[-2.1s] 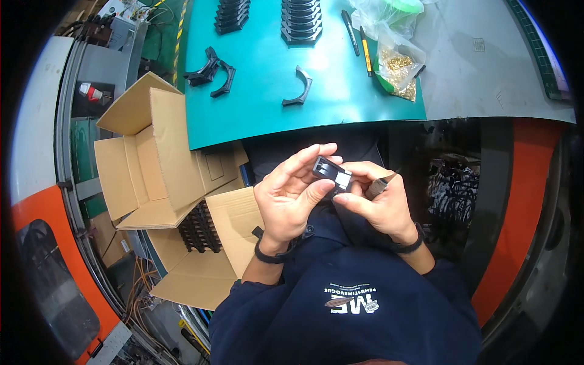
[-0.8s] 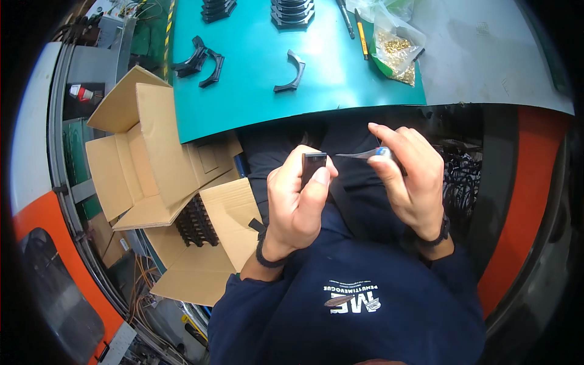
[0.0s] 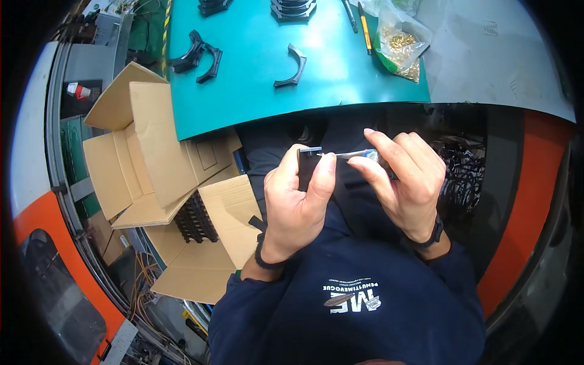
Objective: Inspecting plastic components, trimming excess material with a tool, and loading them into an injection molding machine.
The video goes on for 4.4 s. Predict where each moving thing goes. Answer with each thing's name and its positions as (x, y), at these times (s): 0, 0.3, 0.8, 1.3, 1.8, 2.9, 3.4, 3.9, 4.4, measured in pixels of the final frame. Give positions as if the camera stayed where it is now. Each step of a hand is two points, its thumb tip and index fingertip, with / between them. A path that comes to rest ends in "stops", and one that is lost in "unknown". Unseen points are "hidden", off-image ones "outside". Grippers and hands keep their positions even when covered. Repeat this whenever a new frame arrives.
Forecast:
black plastic half-ring clamp: (308, 164) (304, 165) (303, 149) (298, 22) (298, 23) (293, 26) stops
black plastic half-ring clamp: (298, 70) (298, 70) (298, 70) (298, 70) (298, 70) (331, 167) (337, 159) (327, 151) (330, 155)
metal trimming knife: (363, 154) (370, 150) (380, 143) (378, 148) (375, 146) (401, 156) (408, 166) (385, 158) (386, 169)
left hand: (330, 158)/(325, 172) (322, 153)/(322, 174) (313, 151)/(321, 159) (304, 33)/(300, 22) (298, 26)/(287, 17) (331, 179)/(297, 128) (317, 160)/(298, 122) (329, 160)/(315, 122) (330, 163)/(316, 123)
right hand: (353, 164)/(373, 134) (360, 157)/(379, 131) (374, 148)/(387, 133) (375, 151)/(384, 140) (373, 147)/(380, 138) (360, 170)/(361, 114) (362, 174)/(365, 131) (341, 176)/(336, 152) (340, 174)/(345, 149)

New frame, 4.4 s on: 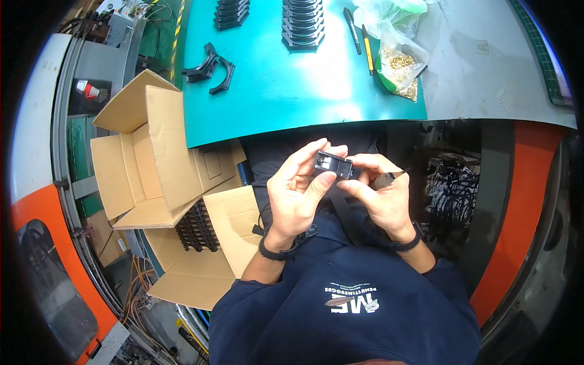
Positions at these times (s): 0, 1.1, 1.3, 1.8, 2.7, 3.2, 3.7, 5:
black plastic half-ring clamp: (334, 165) (311, 174) (308, 173) (309, 171) (296, 163) (294, 162) (295, 161) (337, 147)
metal trimming knife: (384, 180) (357, 164) (356, 163) (356, 161) (367, 154) (364, 155) (364, 154) (398, 169)
left hand: (333, 173)/(322, 137) (325, 175)/(324, 172) (323, 168)/(323, 172) (324, 165)/(323, 173) (307, 163)/(318, 173) (304, 158)/(316, 172) (306, 159)/(316, 170) (315, 156)/(290, 120)
right hand: (342, 184)/(347, 161) (351, 173)/(365, 145) (350, 172)/(364, 144) (354, 170)/(364, 141) (363, 162)/(373, 144) (360, 161)/(370, 145) (359, 160)/(369, 146) (359, 165)/(365, 134)

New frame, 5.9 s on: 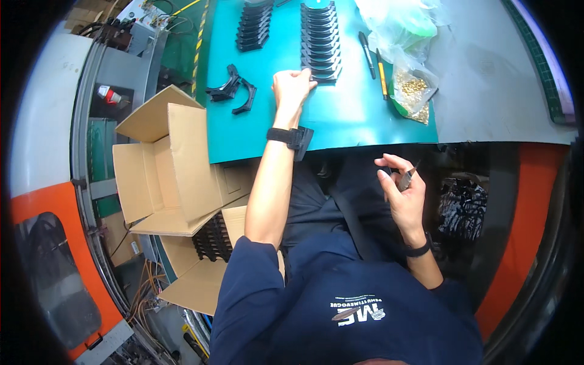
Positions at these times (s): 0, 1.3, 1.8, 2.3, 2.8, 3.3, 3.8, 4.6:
black plastic half-ring clamp: (249, 98) (347, 194) (351, 188) (332, 186) (357, 182) (356, 190) (337, 188) (317, 193)
metal trimming knife: (406, 179) (403, 191) (408, 191) (387, 195) (394, 183) (391, 185) (397, 179) (367, 190)
left hand: (308, 73)/(306, 79) (333, 204)/(306, 160) (330, 191)/(312, 157) (338, 196)/(323, 157) (301, 193)/(316, 161) (353, 215)/(350, 203) (341, 213)/(341, 206) (325, 200)/(326, 190)
right hand: (381, 174)/(385, 156) (366, 196)/(363, 169) (371, 197)/(369, 171) (349, 204)/(346, 189) (360, 186)/(355, 174) (365, 187)/(351, 184) (372, 180)/(361, 181) (363, 195)/(372, 163)

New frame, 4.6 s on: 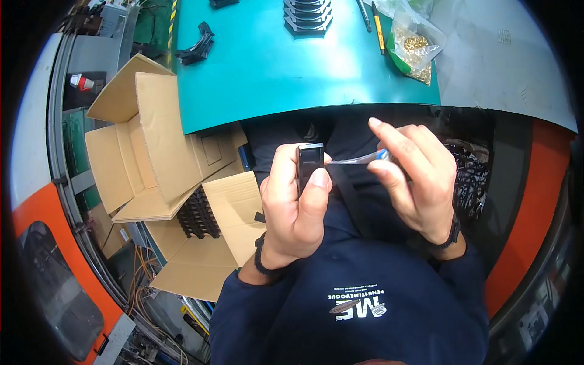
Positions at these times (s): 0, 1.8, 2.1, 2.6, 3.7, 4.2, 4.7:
black plastic half-ring clamp: (310, 164) (276, 111) outside (232, 5) (222, 10) stops
metal trimming knife: (372, 157) (380, 135) (389, 141) (387, 140) (373, 92) (363, 50) (363, 50)
black plastic half-ring clamp: (201, 46) (201, 46) (201, 46) hidden (217, 42) (223, 66) (223, 66)
left hand: (320, 171)/(319, 158) (262, 97)/(286, 119) (229, 15)/(225, 2) (220, 14)/(229, 8) (225, 52)/(209, 33) (205, 42)/(195, 12) unknown
right hand: (367, 164)/(378, 124) (383, 141)/(390, 129) (397, 145)/(399, 138) (394, 144)/(395, 139) (370, 99)/(373, 86) (333, 92)/(335, 75) (306, 272)/(311, 278)

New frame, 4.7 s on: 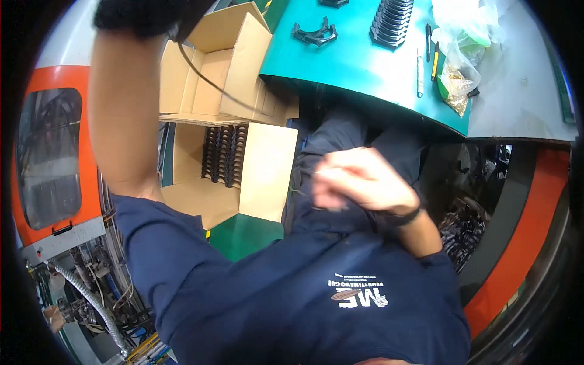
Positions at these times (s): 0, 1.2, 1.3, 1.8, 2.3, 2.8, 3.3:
orange sliding machine door with window: (531, 251) (506, 340) (507, 353) hidden hidden hidden hidden
left hand: outside (430, 327)/(439, 325) (436, 355)/(444, 352) (486, 359)/(484, 353) (561, 209)/(562, 208) unknown
right hand: (328, 175)/(325, 194) outside outside unknown

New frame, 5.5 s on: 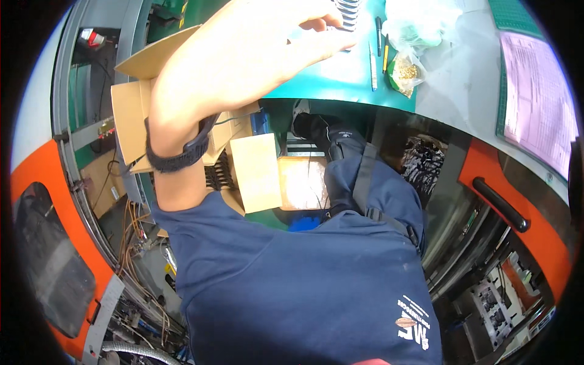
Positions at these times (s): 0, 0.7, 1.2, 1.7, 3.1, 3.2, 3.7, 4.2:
black plastic sprue: hidden hidden hidden (502, 304) (370, 332) hidden hidden hidden
black plastic half-ring clamp: hidden hidden hidden hidden (521, 280) (521, 280) (521, 280) (519, 268)
left hand: (349, 41)/(340, 25) (480, 255)/(486, 237) (347, 328)/(345, 323) (496, 292)/(489, 287) (468, 268)/(461, 261) (468, 270)/(461, 262) (490, 247)/(485, 242) (481, 230)/(476, 225)

